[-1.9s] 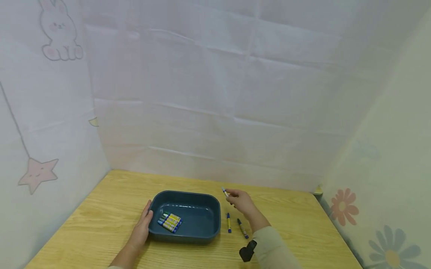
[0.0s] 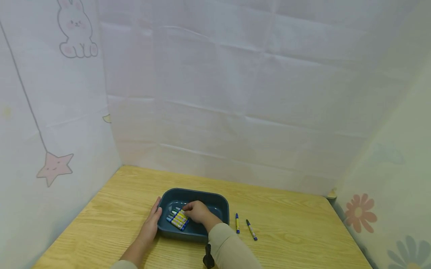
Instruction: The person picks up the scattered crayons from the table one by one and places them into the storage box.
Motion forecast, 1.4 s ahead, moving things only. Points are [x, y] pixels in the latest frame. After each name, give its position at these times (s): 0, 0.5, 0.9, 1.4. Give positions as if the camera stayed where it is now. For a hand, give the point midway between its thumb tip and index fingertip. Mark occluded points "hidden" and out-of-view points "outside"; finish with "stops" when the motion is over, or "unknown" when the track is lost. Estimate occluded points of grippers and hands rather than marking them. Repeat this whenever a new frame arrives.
right hand: [186, 214] [190, 212] [201, 203] [228, 202]

